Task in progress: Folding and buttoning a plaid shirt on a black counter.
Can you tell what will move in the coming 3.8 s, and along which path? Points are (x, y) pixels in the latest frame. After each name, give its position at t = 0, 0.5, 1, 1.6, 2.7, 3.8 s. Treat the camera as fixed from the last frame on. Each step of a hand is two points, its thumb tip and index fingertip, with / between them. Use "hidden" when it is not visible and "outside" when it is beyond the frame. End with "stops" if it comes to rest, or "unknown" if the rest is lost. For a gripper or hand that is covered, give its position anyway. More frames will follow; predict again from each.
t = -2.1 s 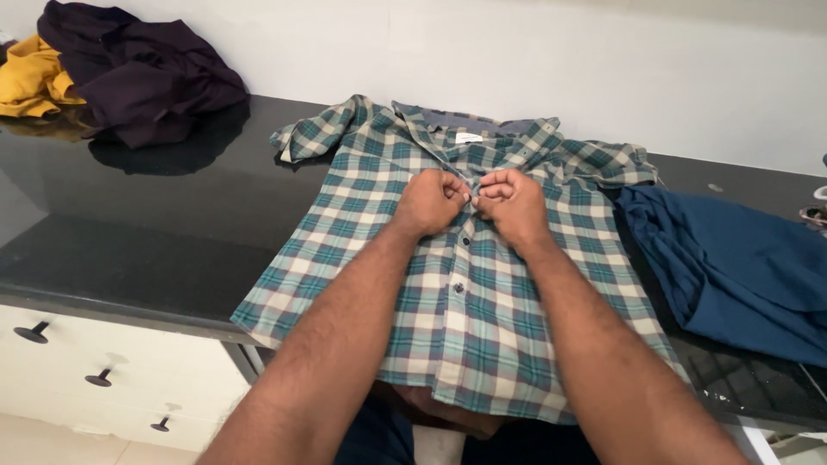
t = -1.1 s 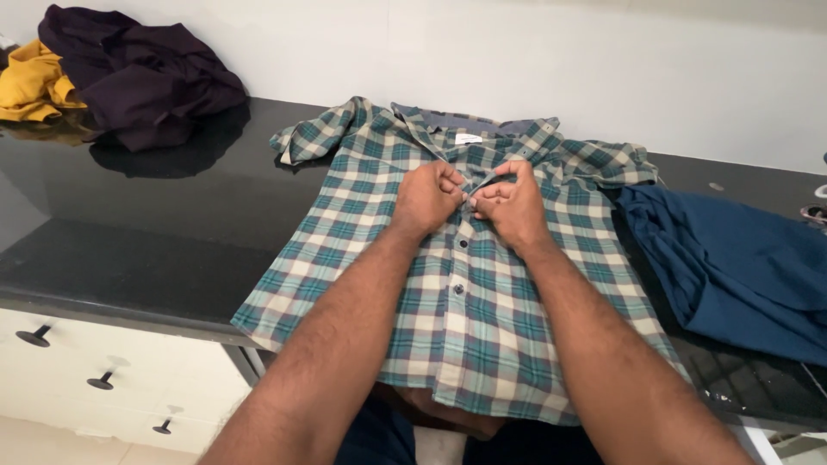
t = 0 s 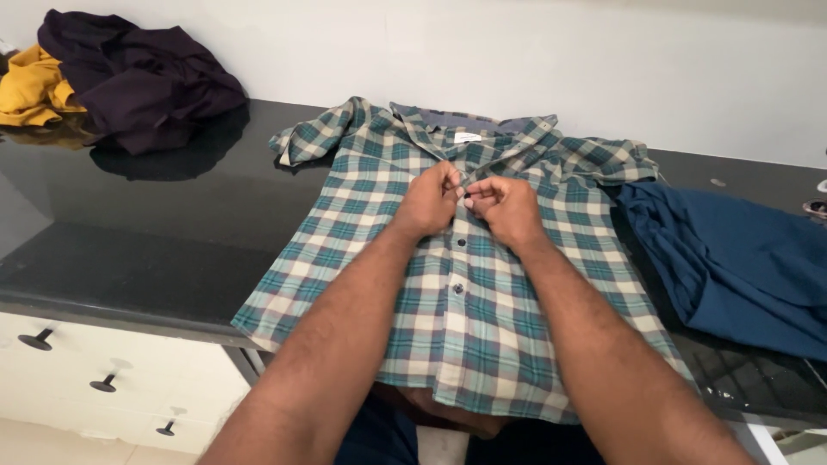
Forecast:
green and cream plaid shirt: (461, 242) (462, 242) (462, 243) (461, 245) (460, 254) (469, 272)
left hand: (460, 190)/(455, 184) (458, 201)/(452, 184) (459, 206)/(425, 182) (376, 189)/(338, 165) (361, 221)/(335, 183) (460, 232)/(429, 191)
right hand: (469, 200)/(469, 192) (471, 203)/(477, 197) (470, 213)/(468, 202) (545, 224)/(555, 197) (556, 252)/(564, 216) (508, 244)/(524, 207)

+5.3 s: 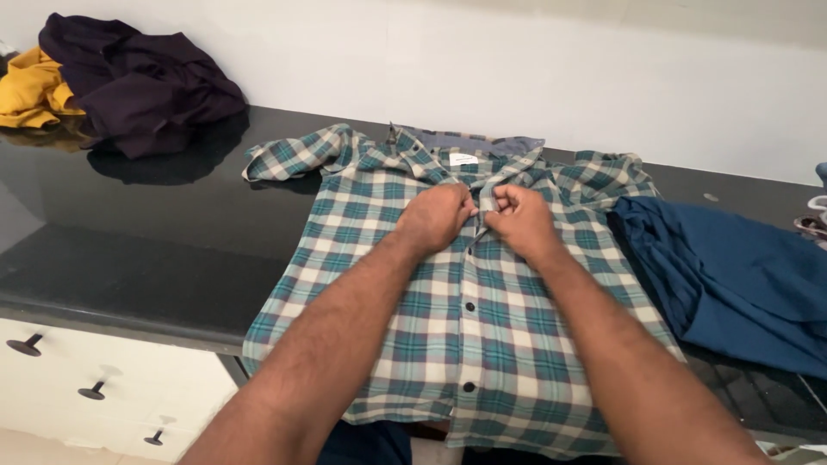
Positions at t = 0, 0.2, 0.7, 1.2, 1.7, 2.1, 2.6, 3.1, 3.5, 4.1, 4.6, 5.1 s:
left hand: (473, 210)/(465, 209) (474, 209)/(467, 207) (472, 215)/(471, 211) (471, 218)/(471, 213) (470, 215)/(472, 212) (468, 217)/(470, 211) (470, 215)/(465, 203) (469, 213)/(462, 200) (474, 209)/(463, 197) (468, 211)/(462, 202) (475, 211)/(467, 196) (410, 191)/(365, 173)
right hand: (485, 215)/(487, 198) (480, 215)/(482, 199) (478, 219)/(486, 194) (479, 215)/(482, 185) (479, 217)/(487, 183) (480, 213)/(491, 183) (485, 212)/(489, 186) (484, 217)/(489, 187) (478, 217)/(484, 183) (481, 216)/(488, 189) (485, 213)/(496, 199) (536, 219)/(565, 201)

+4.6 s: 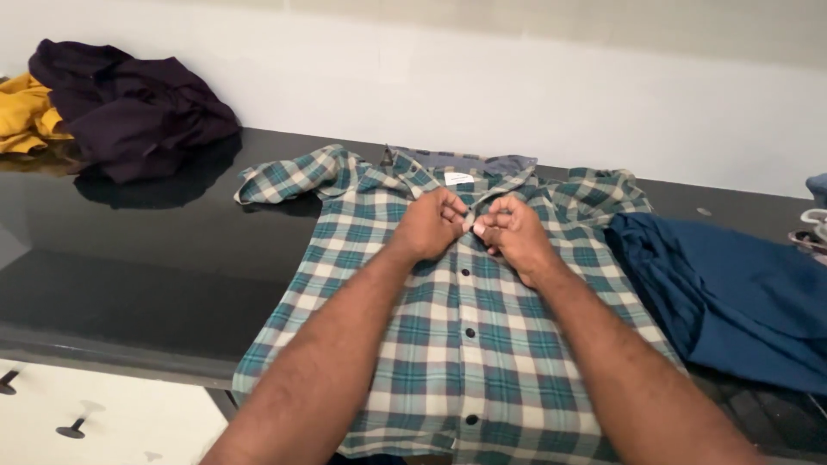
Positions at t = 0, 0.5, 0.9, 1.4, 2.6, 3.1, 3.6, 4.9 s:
left hand: (467, 226)/(459, 212) (403, 208)/(358, 190) (435, 203)/(396, 178) (461, 228)/(423, 200) (452, 222)/(441, 211) (464, 201)/(452, 204) (470, 208)/(471, 203) (472, 214)/(473, 210)
right hand: (476, 228)/(487, 214) (527, 234)/(555, 215) (497, 227)/(518, 205) (485, 246)/(507, 219) (490, 218)/(500, 226) (499, 213)/(500, 204) (491, 209)/(492, 198) (482, 212)/(492, 183)

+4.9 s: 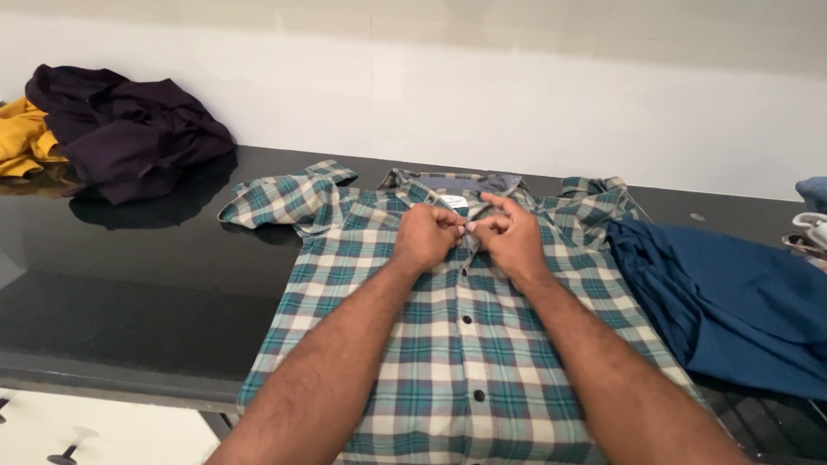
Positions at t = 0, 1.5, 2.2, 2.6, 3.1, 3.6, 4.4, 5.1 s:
left hand: (463, 228)/(464, 224) (458, 223)/(458, 211) (441, 220)/(432, 205) (424, 241)/(420, 232) (429, 246)/(426, 233) (445, 205)/(438, 203) (466, 211)/(465, 208) (461, 207)/(457, 203)
right hand: (472, 226)/(482, 196) (469, 230)/(477, 199) (474, 238)/(478, 230) (469, 247)/(475, 263) (462, 224)/(481, 239) (479, 215)/(485, 215) (472, 214)/(471, 212) (468, 227)/(463, 214)

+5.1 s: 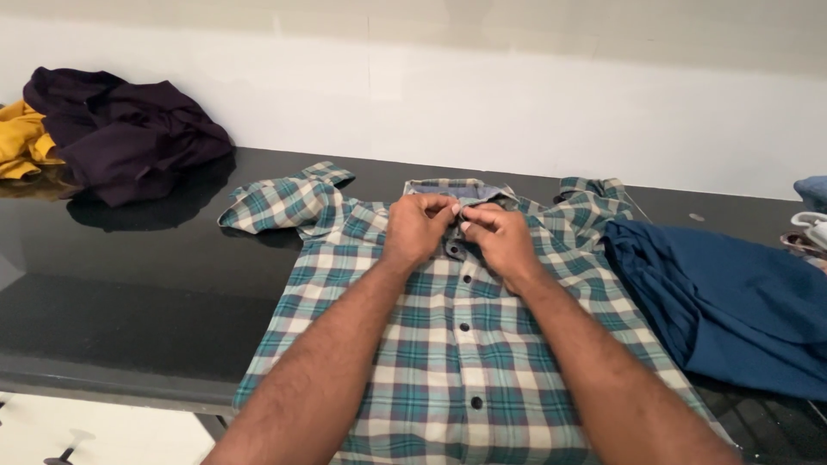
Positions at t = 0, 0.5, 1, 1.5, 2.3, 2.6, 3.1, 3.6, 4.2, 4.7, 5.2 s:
left hand: (458, 206)/(454, 202) (463, 222)/(455, 205) (458, 214)/(448, 193) (455, 211)/(443, 197) (413, 222)/(424, 202) (423, 226)/(429, 218) (438, 212)/(434, 209) (447, 218)/(450, 209) (453, 213)/(445, 207) (454, 221)/(442, 215) (452, 226)/(444, 219)
right hand: (464, 226)/(460, 213) (469, 229)/(460, 216) (468, 219)/(466, 220) (464, 218)/(464, 216) (468, 257)/(462, 258) (484, 221)/(477, 242) (490, 213)/(491, 215) (468, 213)/(467, 212) (463, 222)/(464, 217) (471, 224)/(465, 223) (462, 234)/(464, 227)

